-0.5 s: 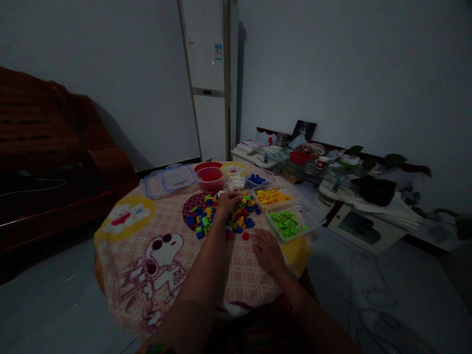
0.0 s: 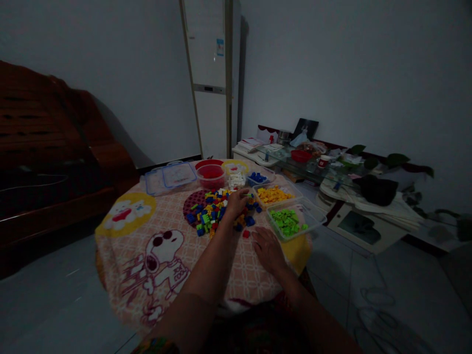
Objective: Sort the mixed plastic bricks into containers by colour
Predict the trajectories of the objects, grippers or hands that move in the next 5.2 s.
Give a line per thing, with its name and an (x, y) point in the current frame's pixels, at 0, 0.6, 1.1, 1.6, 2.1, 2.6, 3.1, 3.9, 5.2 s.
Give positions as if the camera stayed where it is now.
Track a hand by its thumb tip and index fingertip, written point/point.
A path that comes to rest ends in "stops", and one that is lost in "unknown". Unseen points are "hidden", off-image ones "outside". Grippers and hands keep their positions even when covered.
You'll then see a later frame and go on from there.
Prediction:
left hand: (247, 198)/(250, 191) (221, 206)/(223, 205) (228, 194)/(229, 195) unknown

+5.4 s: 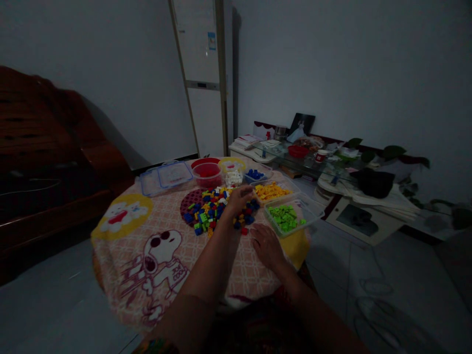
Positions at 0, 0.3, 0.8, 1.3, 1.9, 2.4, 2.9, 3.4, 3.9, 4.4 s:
left hand: (254, 196)/(254, 189) (240, 208)/(242, 207) (239, 215)/(242, 214) (258, 199)/(258, 193) (239, 210)/(240, 211) (242, 229)/(242, 220) (244, 205)/(248, 203) (253, 196)/(255, 188) (256, 204)/(262, 200) (254, 205)/(260, 199)
right hand: (254, 240)/(249, 231) (254, 240)/(248, 232) (254, 240)/(249, 232) (254, 239)/(249, 231) (254, 240)/(248, 232) (254, 240)/(248, 232) (254, 240)/(248, 232) (254, 240)/(247, 232) (258, 192)/(253, 193) (263, 192)/(260, 194)

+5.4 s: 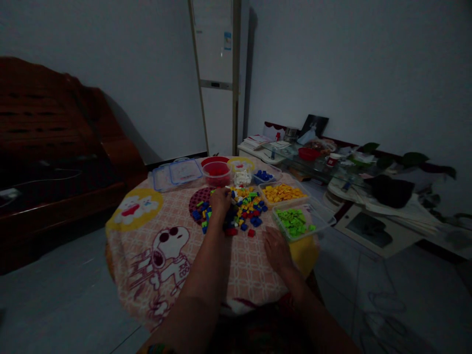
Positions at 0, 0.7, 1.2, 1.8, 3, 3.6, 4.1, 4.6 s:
left hand: (229, 195)/(230, 192) (228, 196)/(231, 194) (244, 180)/(244, 169) (236, 198)/(239, 192) (239, 199)/(240, 197) (239, 200)/(241, 198) (241, 176)/(240, 170) (244, 201)/(247, 198)

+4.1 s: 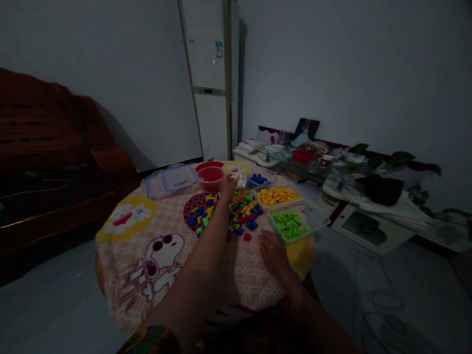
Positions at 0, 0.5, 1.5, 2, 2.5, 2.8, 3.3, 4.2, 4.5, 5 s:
clear plastic box of green bricks: (296, 221) (296, 221) (296, 221) (296, 221) (296, 221) (296, 221) (297, 219) (295, 219) (286, 223) (284, 226)
left hand: (236, 181)/(234, 175) (240, 206)/(243, 203) (251, 205)/(255, 202) (258, 212)/(260, 206) (265, 211)/(265, 208) (260, 210)/(260, 204) (256, 206)/(255, 202) (254, 204)/(253, 200) (254, 205)/(254, 199) (260, 209)/(260, 203)
right hand: (264, 245)/(257, 238) (264, 244)/(257, 239) (265, 245)/(256, 237) (265, 244)/(257, 237) (265, 244)/(257, 238) (272, 247)/(263, 235) (282, 239)/(284, 230) (283, 239)/(277, 238) (266, 242)/(258, 242) (289, 223)/(283, 225)

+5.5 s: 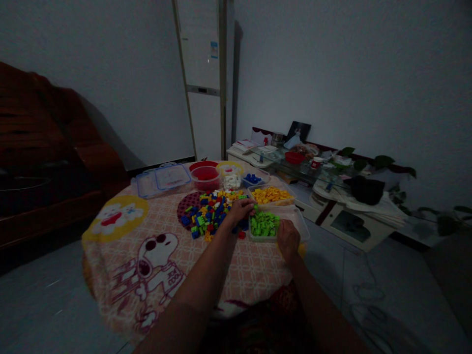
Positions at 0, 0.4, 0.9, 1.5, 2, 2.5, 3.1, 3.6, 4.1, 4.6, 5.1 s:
small green brick: (256, 206) (256, 206) (256, 207) (262, 210) (266, 215) (267, 214) hidden hidden hidden hidden hidden
left hand: (256, 206)/(256, 204) (257, 208)/(256, 203) (257, 207)/(254, 202) (263, 212)/(263, 206) (266, 217)/(267, 212) (265, 215)/(266, 211) (236, 199)/(238, 196) (195, 222)/(190, 212) (214, 212)/(216, 201) (233, 205)/(230, 192) (253, 209)/(253, 195)
right hand: (283, 223)/(277, 226) (283, 224)/(278, 226) (284, 224)/(281, 230) (278, 221)/(275, 219) (269, 218)/(267, 221) (273, 219)/(270, 217) (288, 223)/(285, 228) stops

